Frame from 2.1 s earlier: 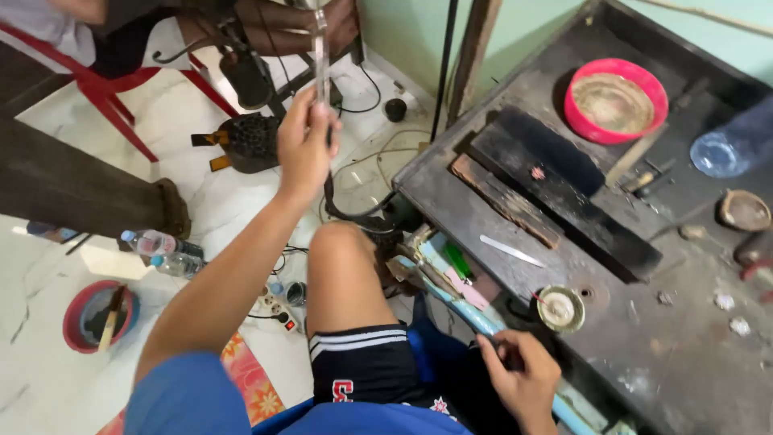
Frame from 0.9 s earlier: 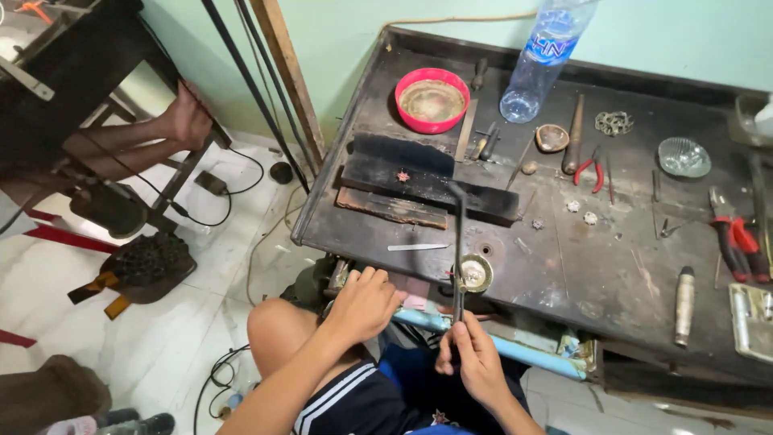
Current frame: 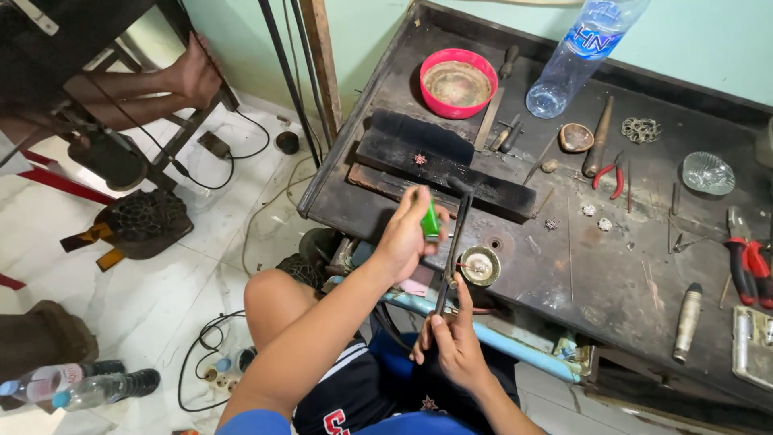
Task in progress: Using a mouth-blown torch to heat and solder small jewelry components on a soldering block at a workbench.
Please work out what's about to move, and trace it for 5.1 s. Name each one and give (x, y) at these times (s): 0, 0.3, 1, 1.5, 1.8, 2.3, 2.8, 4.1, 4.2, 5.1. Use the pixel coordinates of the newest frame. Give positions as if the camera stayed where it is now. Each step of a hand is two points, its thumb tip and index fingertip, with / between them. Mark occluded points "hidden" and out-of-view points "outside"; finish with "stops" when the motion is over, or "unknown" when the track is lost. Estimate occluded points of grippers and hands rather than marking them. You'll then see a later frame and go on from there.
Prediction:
metal soldering torch: (449, 273) (441, 273) (435, 265) (379, 224) (384, 238) (390, 224) (379, 215) (360, 213) (354, 216) (367, 220)
green lighter: (429, 221) (426, 215) (385, 275) (378, 253) stops
left hand: (427, 188)/(433, 194) (428, 185)/(433, 220) (399, 274)/(377, 261) (367, 253)/(367, 228) (370, 270)/(373, 245) (377, 253)/(380, 228) (367, 242)/(368, 216) (349, 236)/(348, 213) (344, 239)/(345, 215) (356, 248)/(355, 222)
right hand: (435, 319)/(457, 276) (429, 318)/(452, 273) (419, 308)/(447, 260) (408, 342)/(405, 289) (516, 324)/(508, 316) (509, 324)/(502, 315) (513, 323)/(505, 316) (517, 325)/(509, 318) (518, 324)/(508, 317) (518, 335)/(523, 320)

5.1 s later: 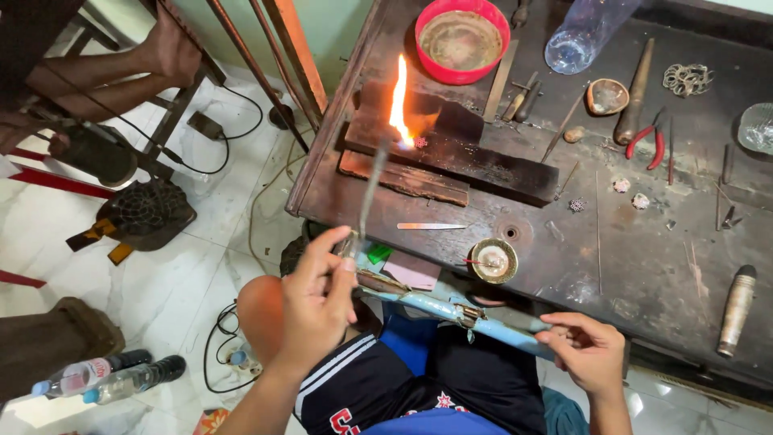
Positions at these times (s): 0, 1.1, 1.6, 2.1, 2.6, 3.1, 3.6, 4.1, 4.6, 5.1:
metal soldering torch: (360, 230) (367, 226) (371, 232) (364, 232) (361, 231) (356, 226) (350, 214) (351, 229) (366, 214) (368, 204)
left hand: (349, 264)/(346, 233) (354, 265)/(355, 231) (358, 268)/(359, 236) (352, 270)/(351, 236) (350, 269)/(349, 235) (345, 264)/(344, 231) (337, 247)/(338, 216) (338, 269)/(338, 235) (348, 253)/(355, 219) (344, 242)/(358, 207)
right hand: (539, 334)/(545, 317) (540, 333)/(532, 327) stops

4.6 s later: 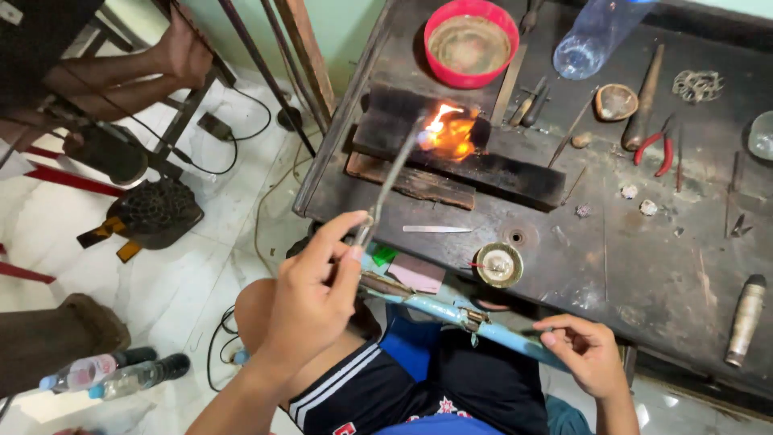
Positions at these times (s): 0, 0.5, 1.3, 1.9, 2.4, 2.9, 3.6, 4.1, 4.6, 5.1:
metal soldering torch: (373, 215) (376, 205) (381, 186) (382, 192) (392, 214) (370, 223) (378, 219) (370, 206) (388, 201) (388, 223)
left hand: (355, 253)/(362, 220) (352, 243)/(365, 208) (359, 224)/(373, 189) (363, 226)/(373, 195) (371, 246)/(383, 214) (349, 255)/(356, 223) (359, 253)/(368, 225) (351, 238)/(361, 208) (368, 232)/(380, 204) (370, 255)/(379, 226)

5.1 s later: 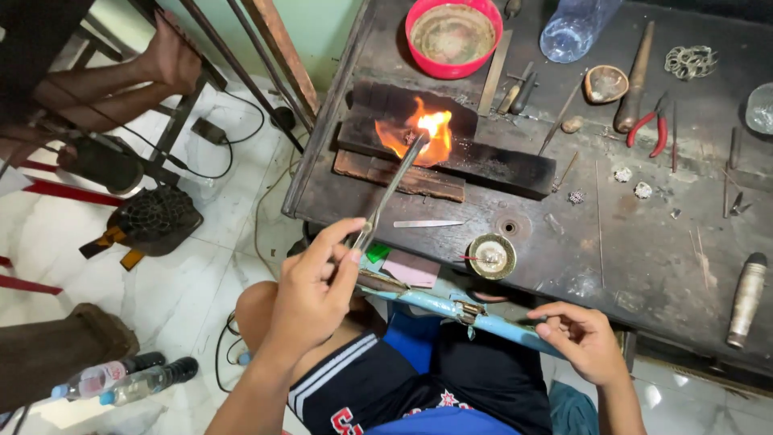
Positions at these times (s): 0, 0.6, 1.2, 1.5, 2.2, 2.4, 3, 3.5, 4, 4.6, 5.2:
metal soldering torch: (372, 221) (356, 231) (351, 221) (374, 215) (369, 210) (354, 208) (360, 205) (372, 218) (353, 221) (359, 209) (358, 211)
left hand: (355, 255)/(363, 225) (339, 264)/(345, 235) (336, 255)/(341, 228) (357, 247)/(364, 217) (352, 244)/(359, 214) (338, 242)/(345, 213) (344, 239)/(350, 210) (352, 252)/(361, 223) (337, 253)/(343, 225) (343, 243)/(351, 215) (342, 246)/(346, 217)

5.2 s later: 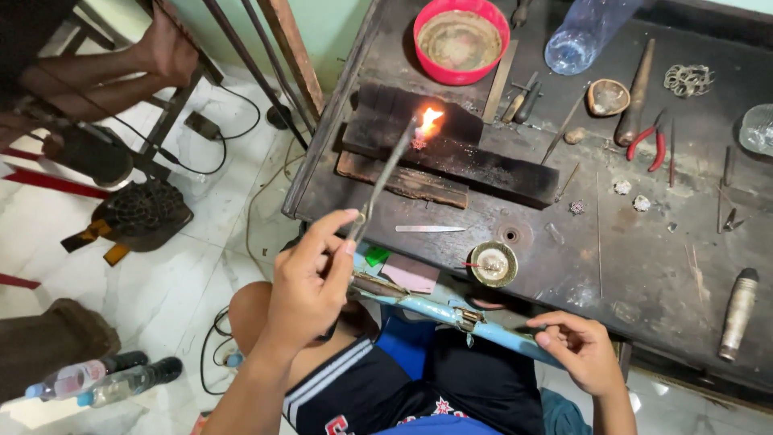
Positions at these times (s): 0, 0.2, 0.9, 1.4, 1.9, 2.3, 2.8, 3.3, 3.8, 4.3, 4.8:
metal soldering torch: (367, 211) (358, 220) (370, 237) (360, 223) (350, 223) (337, 217) (330, 225) (345, 231) (367, 234) (366, 228) (351, 221)
left hand: (350, 246)/(355, 217) (342, 254)/(346, 227) (349, 270)/(358, 242) (343, 257)/(348, 229) (336, 258)/(338, 228) (326, 250)/(325, 220) (319, 258)/(316, 228) (335, 261)/(336, 233) (352, 266)/(356, 238) (352, 260)/(355, 230) (339, 253)/(335, 224)
right hand: (539, 334)/(529, 329) (539, 334)/(530, 329) (538, 334)/(529, 329) (539, 335)/(531, 329) (544, 358)/(537, 355) (550, 343)/(551, 348) (563, 278)/(567, 289) (551, 279)/(557, 294) (548, 280)/(553, 297) (543, 279)/(548, 294) (542, 279)/(547, 294)

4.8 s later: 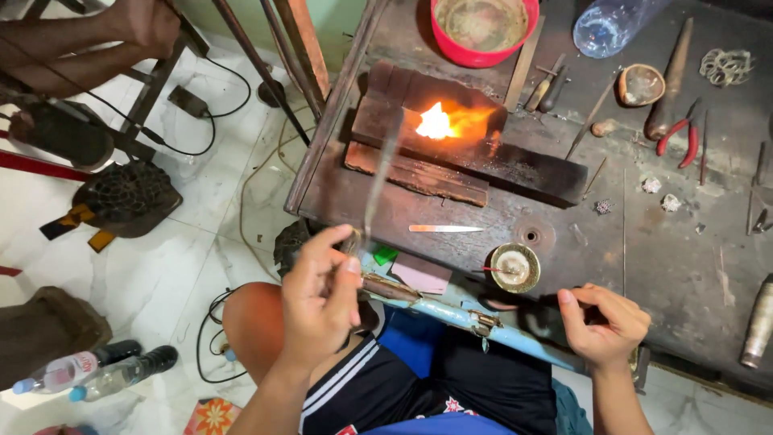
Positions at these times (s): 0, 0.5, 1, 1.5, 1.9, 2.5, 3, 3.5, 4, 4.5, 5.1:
metal soldering torch: (365, 230) (341, 231) (330, 228) (335, 225) (328, 219) (327, 217) (325, 218) (336, 221) (336, 221) (341, 223) (336, 218)
left hand: (352, 265)/(347, 233) (330, 261)/(325, 232) (319, 259)/(314, 232) (323, 255)/(321, 226) (318, 249)/(314, 220) (317, 247)/(314, 216) (315, 249)/(311, 222) (324, 250)/(322, 220) (324, 250)/(321, 222) (328, 251)/(325, 226) (324, 247)/(321, 216)

